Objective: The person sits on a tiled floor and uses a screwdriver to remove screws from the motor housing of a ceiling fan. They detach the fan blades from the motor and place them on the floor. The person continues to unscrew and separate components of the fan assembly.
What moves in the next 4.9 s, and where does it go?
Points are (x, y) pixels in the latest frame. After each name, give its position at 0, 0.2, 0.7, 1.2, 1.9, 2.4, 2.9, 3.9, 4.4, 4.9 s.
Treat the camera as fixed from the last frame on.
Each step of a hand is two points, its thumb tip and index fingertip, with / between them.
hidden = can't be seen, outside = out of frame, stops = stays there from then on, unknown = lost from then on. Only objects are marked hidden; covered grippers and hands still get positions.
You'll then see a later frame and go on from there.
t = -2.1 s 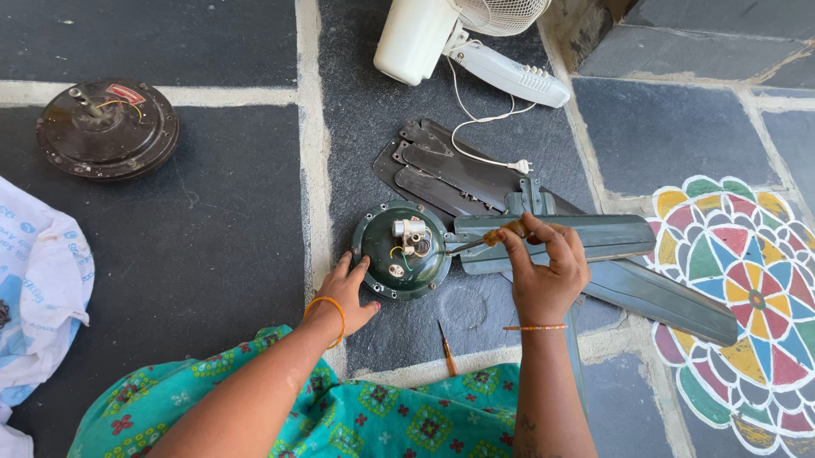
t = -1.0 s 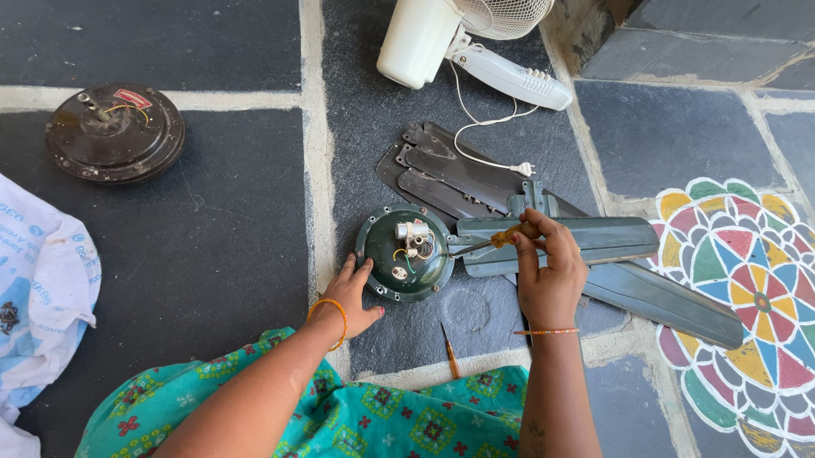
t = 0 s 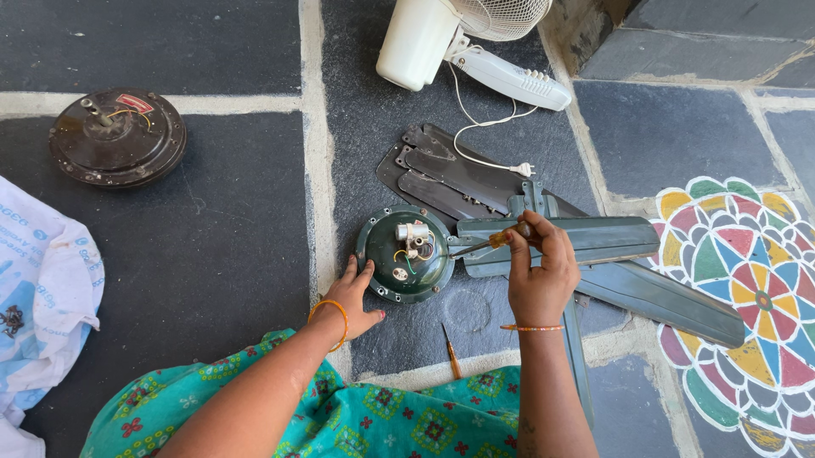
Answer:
large yellow-handled screwdriver: (497, 240) (497, 240) (531, 242) (578, 257) (428, 329) (158, 279) (162, 256) (128, 252) (20, 256) (121, 240)
left hand: (379, 317)/(370, 259) (379, 317)/(370, 260) (376, 316)/(367, 261) (371, 321)/(364, 260) (413, 360)/(408, 292) (171, 250)/(217, 248) (164, 229)/(201, 229) (125, 210)/(153, 204) outside/(78, 224) (112, 207)/(170, 208)
right hand: (514, 230)/(527, 215) (511, 229)/(526, 215) (560, 232)/(580, 218) (613, 233)/(630, 226) (442, 326)/(458, 305) (414, 386)/(420, 369) (396, 302)/(417, 273) (182, 336)/(174, 315) outside/(184, 387) (213, 433)/(232, 389)

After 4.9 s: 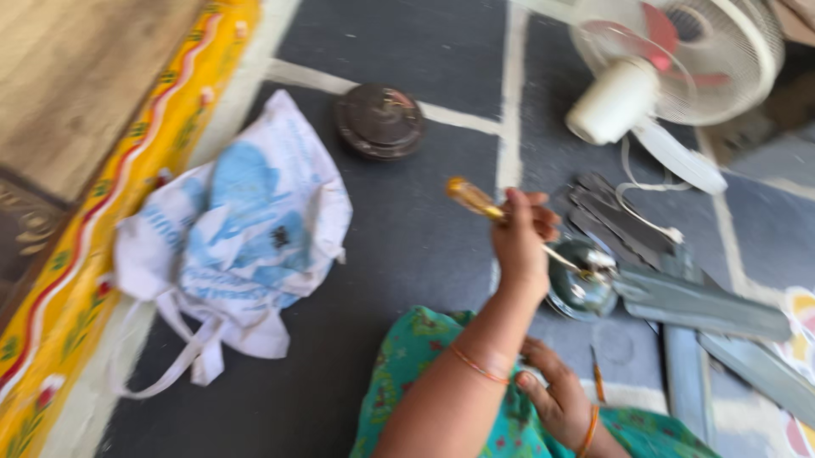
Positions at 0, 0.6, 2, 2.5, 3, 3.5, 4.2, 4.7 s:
large yellow-handled screwdriver: (494, 214) (498, 236) (531, 234) (534, 236) stops
left hand: (513, 191)/(542, 201) (510, 212)/(538, 226) (549, 217)/(560, 238) (552, 219)/(563, 239) stops
right hand: (516, 376)/(509, 348) (659, 357)/(657, 350) (650, 263)/(642, 258) (654, 258)/(650, 255) (656, 256)/(649, 256) (634, 256)/(635, 256) (638, 253)/(635, 253) (647, 252)/(649, 253)

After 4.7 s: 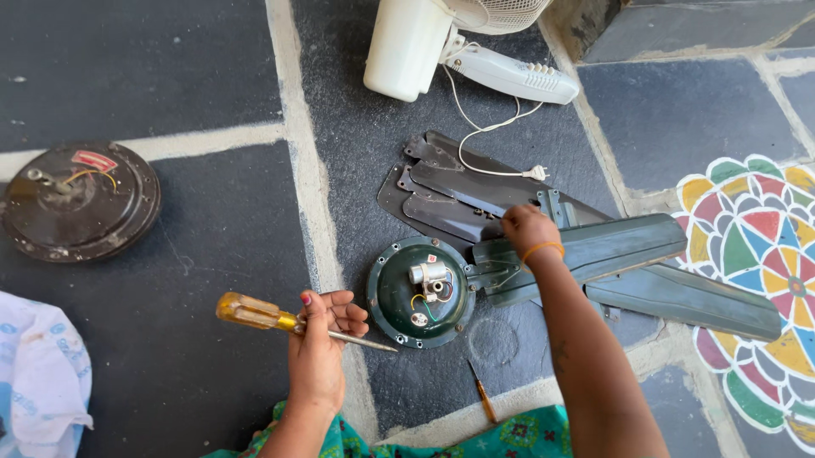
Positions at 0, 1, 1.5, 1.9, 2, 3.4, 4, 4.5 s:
large yellow-handled screwdriver: (290, 323) (293, 321) (298, 322) (298, 320) (297, 321) (399, 358) (364, 344) (362, 347)
green fan blade: (577, 256) (573, 255) (587, 289) (584, 295) stops
small metal screw: hidden hidden hidden hidden hidden (414, 399) (419, 369) (422, 371)
left hand: (306, 291)/(348, 296) (311, 294)/(349, 298) (313, 293)/(353, 298) (314, 294)/(353, 298) (314, 294)/(352, 298) (418, 381)/(429, 385) (411, 368)/(416, 357) (413, 371)/(412, 362)
right hand: (503, 219)/(508, 217) (513, 223)/(520, 224) (534, 258)/(527, 250) (520, 242)/(521, 237) (514, 237)/(515, 231) (422, 404)/(427, 393) (425, 388)/(429, 377) (425, 387)/(428, 371)

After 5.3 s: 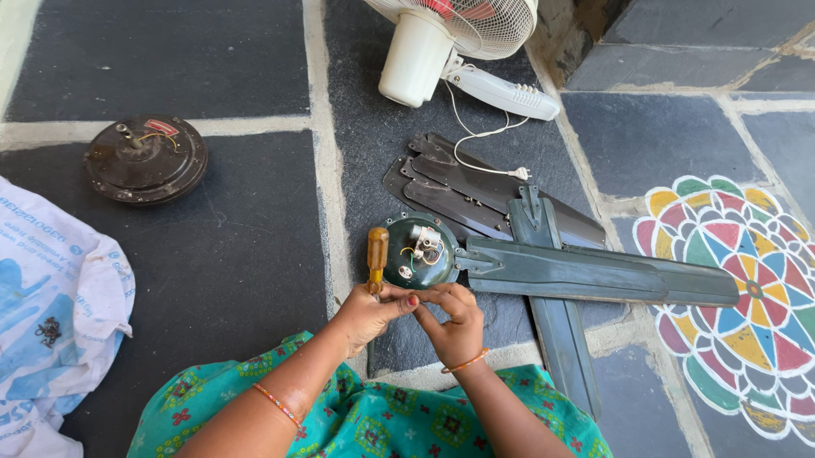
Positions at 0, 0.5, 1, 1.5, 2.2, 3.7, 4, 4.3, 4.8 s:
green fan blade: (564, 274) (564, 274) (564, 274) (564, 274) (568, 266) (561, 258) stops
small metal screw: (416, 296) (407, 294) (448, 268) (467, 245) hidden hidden hidden hidden (461, 245)
left hand: (413, 298)/(414, 301) (402, 287)/(400, 302) (398, 277)/(406, 287) (392, 269)/(392, 282) (380, 280)/(374, 279) (384, 281)/(379, 280) (384, 281)/(378, 276) (383, 280)/(379, 278) (384, 282)/(377, 300)
right hand: (412, 307)/(420, 296) (405, 304)/(409, 289) (450, 266)/(452, 263) (471, 248)/(472, 244) (514, 238)/(518, 236) (554, 263)/(548, 264) (553, 263)/(547, 266) (568, 259)/(564, 257) (466, 247)/(466, 243)

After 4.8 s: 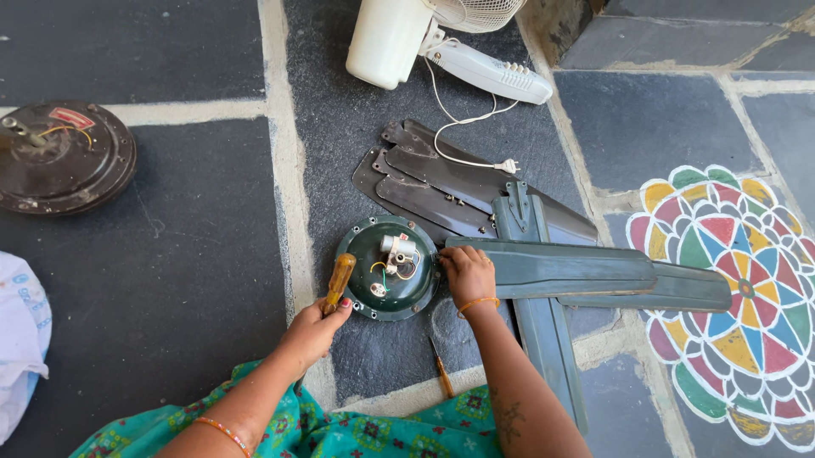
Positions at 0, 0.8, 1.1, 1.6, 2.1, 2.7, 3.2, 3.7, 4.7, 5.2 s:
large yellow-handled screwdriver: (332, 299) (332, 300) (331, 302) (329, 301) (325, 295) (356, 277) (392, 267) (391, 268) (387, 269) (377, 262)
left hand: (350, 303)/(343, 320) (350, 302)/(343, 321) (350, 303)/(343, 321) (348, 302)/(340, 323) (343, 296)/(334, 296) (373, 277)/(351, 252) (416, 270)/(385, 229) (405, 274)/(396, 231) (409, 275)/(379, 231) (408, 275)/(384, 236)
right hand: (444, 259)/(444, 254) (447, 260)/(434, 249) (445, 259)/(432, 248) (449, 248)/(448, 240) (524, 267)/(516, 268) (485, 293)/(480, 295) (480, 295)/(488, 295) (481, 293)/(492, 287) (488, 278)/(489, 293) (476, 276)/(482, 280)

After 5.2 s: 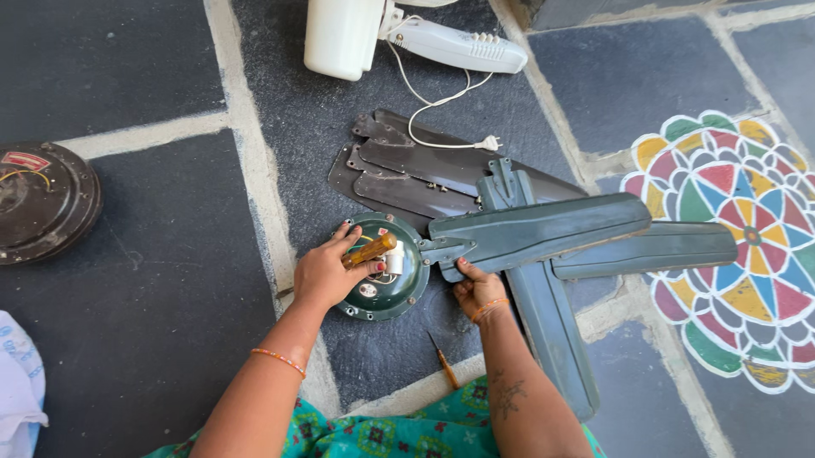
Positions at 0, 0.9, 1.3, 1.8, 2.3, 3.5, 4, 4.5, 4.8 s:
large yellow-handled screwdriver: (353, 258) (353, 252) (356, 249) (354, 246) (356, 247) (357, 246) (360, 245) (346, 209) (346, 427)
green ceiling fan motor: (378, 266) (375, 265) (374, 266) (375, 267) (375, 267) (376, 266) (380, 265) (379, 283) (379, 283)
green fan blade: (537, 232) (537, 222) (533, 235) (547, 263) (547, 262) (550, 265) (554, 254) (559, 264) (559, 264)
left hand: (384, 268)/(358, 230) (384, 267)/(357, 229) (383, 269)/(360, 227) (380, 272)/(365, 227) (383, 274)/(367, 227) (384, 275)/(368, 227) (386, 271)/(368, 222) (359, 213)/(355, 204) (365, 451)/(356, 388)
right hand: (462, 258)/(468, 261) (497, 248)/(476, 269) (500, 260)/(497, 253) (437, 255)/(436, 245) (428, 260)/(429, 248) (431, 259)/(433, 250) (450, 243)/(456, 228) (482, 360)/(502, 310) (445, 416)/(480, 339)

